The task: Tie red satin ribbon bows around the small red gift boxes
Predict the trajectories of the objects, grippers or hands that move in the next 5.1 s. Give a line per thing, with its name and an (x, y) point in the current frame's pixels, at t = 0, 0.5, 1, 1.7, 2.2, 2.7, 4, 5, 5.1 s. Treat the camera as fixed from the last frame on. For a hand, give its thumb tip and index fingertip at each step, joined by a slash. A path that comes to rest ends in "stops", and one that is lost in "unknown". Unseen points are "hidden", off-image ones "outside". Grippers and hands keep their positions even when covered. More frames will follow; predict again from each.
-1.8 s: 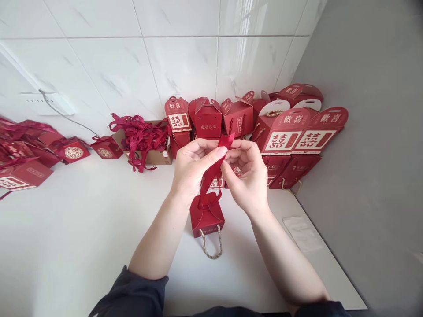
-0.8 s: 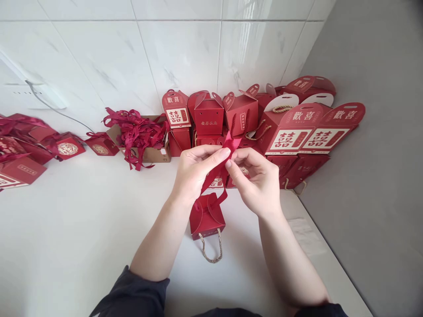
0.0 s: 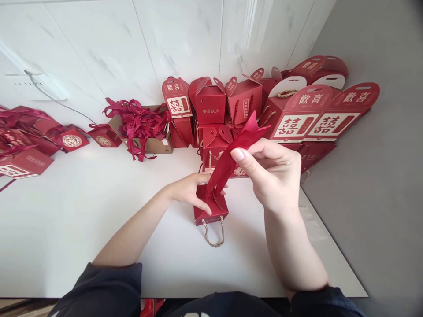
small red gift box with rope handles: (211, 204) (216, 206) (219, 207) (219, 208) (219, 208) (219, 208) (222, 207) stops
red satin ribbon: (228, 162) (228, 161) (231, 162) (230, 164) (219, 167) (232, 162) (227, 164) stops
left hand: (210, 214)/(225, 190) (216, 211)/(221, 195) (218, 205)/(221, 201) (215, 217)/(224, 198) (215, 217)/(211, 204) (216, 217)/(223, 201) (218, 210)/(223, 203) (219, 210)/(226, 206) (220, 208)/(228, 204)
right hand: (233, 152)/(238, 165) (234, 147)/(238, 160) (236, 148)/(238, 161) (232, 150)/(240, 164) (221, 161)/(228, 170) (236, 150)/(243, 164) (232, 151)/(236, 163) (232, 150)/(237, 163) (234, 149)/(240, 162)

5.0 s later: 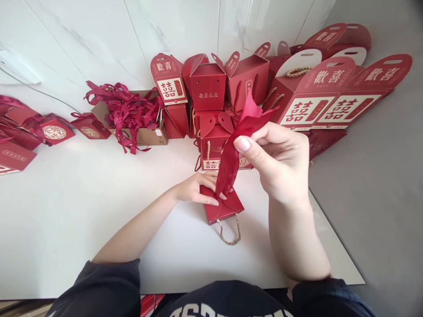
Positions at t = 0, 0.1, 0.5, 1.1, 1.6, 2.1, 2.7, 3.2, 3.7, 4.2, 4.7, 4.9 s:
small red gift box with rope handles: (222, 203) (222, 205) (222, 206) (223, 206) (223, 207) (226, 208) stops
red satin ribbon: (230, 158) (232, 158) (237, 157) (228, 161) (234, 161) (240, 159) (236, 163) (228, 166) (222, 188) (221, 189) (217, 188) (226, 188)
left hand: (218, 206)/(226, 201) (219, 204)/(227, 200) (221, 202)/(225, 200) (217, 195)/(219, 201) (218, 205)/(223, 204) (223, 205)/(227, 205) (226, 208)/(229, 207) (226, 211)/(231, 208) (227, 211)/(230, 208) (227, 212)/(231, 208) (226, 211)/(229, 203) (227, 212)/(230, 210)
right hand: (236, 140)/(242, 156) (239, 138)/(245, 154) (245, 136)/(250, 153) (233, 143)/(242, 159) (242, 139)/(250, 156) (251, 137)/(255, 156) (245, 140)/(251, 156) (236, 135)/(233, 144) (237, 199)/(234, 201) (233, 188)/(235, 192) (225, 199)/(228, 201) (232, 193)/(236, 193)

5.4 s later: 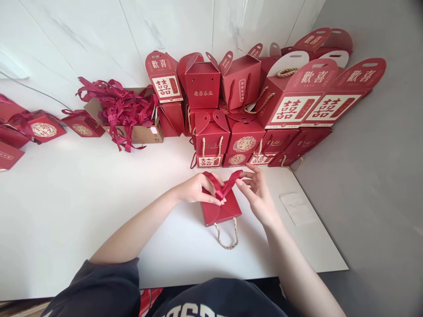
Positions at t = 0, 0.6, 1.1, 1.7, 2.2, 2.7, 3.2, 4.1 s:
red satin ribbon: (221, 188) (222, 189) (206, 201) (197, 213) (209, 199) (210, 201) (224, 200) (221, 207)
left hand: (220, 207)/(224, 203) (222, 204)/(225, 202) (222, 195)/(217, 202) (217, 201)/(213, 201) (220, 203)/(214, 206) (215, 199)/(221, 201) (216, 201)/(221, 205) (214, 195)/(216, 197)
right hand: (237, 181)/(245, 166) (237, 188)/(236, 185) (193, 228)/(179, 223) (205, 204)/(198, 202) (225, 196)/(229, 199) (227, 212)/(224, 216) (229, 197)/(227, 198) (225, 194)/(223, 194)

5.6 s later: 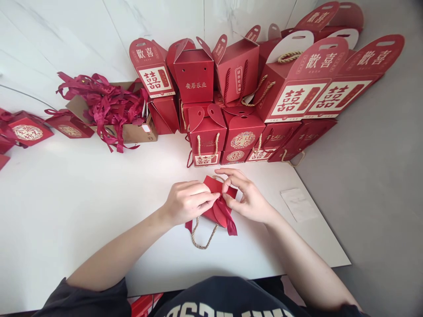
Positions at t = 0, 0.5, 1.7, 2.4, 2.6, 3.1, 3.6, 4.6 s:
red satin ribbon: (223, 206) (223, 205) (222, 205) (222, 205) (222, 201) (222, 191) (225, 190) (220, 197)
right hand: (227, 196)/(226, 196) (228, 198)/(225, 196) (230, 191)/(230, 189) (227, 195)/(224, 193) (231, 192)/(225, 186) (232, 189)/(224, 177) (260, 172)/(249, 165) (231, 192)/(230, 191)

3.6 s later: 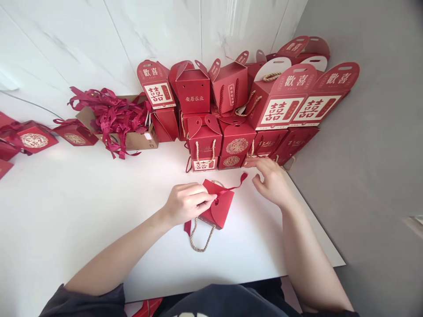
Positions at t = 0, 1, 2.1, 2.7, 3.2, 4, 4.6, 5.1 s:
small red gift box with rope handles: (216, 205) (217, 209) (210, 207) (206, 209) (213, 195) (212, 199) stops
red satin ribbon: (221, 192) (217, 198) (211, 201) (208, 202) (213, 190) (212, 195) (213, 196) (213, 199)
left hand: (212, 197)/(212, 201) (211, 204)/(214, 194) (202, 201)/(189, 208) (203, 201)/(188, 209) (204, 184)/(194, 194) (202, 193)/(191, 203) (193, 202)/(192, 211) (192, 185)/(190, 192)
right hand: (255, 175)/(244, 168) (227, 192)/(226, 192) (229, 192)/(240, 202) (225, 189)/(239, 199) (231, 190)/(236, 201) (228, 193)/(237, 205) (230, 192)/(238, 206) (237, 213)/(247, 227)

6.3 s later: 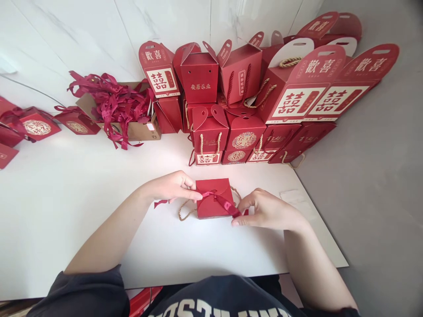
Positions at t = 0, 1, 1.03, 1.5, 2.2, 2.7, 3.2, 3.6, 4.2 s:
left hand: (203, 198)/(192, 204) (197, 198)/(193, 207) (196, 200)/(193, 209) (202, 208)/(205, 211) (212, 193)/(215, 187) (208, 195)/(213, 191) (203, 196)/(183, 203) (207, 205)/(194, 201) (207, 196)/(195, 201)
right hand: (235, 222)/(243, 224) (236, 188)/(243, 198) (236, 187)/(243, 198) (232, 189)/(239, 200) (233, 189)/(238, 200) (238, 201)/(237, 206) (226, 195)/(235, 201) (228, 193)/(235, 201) (232, 192)/(240, 201)

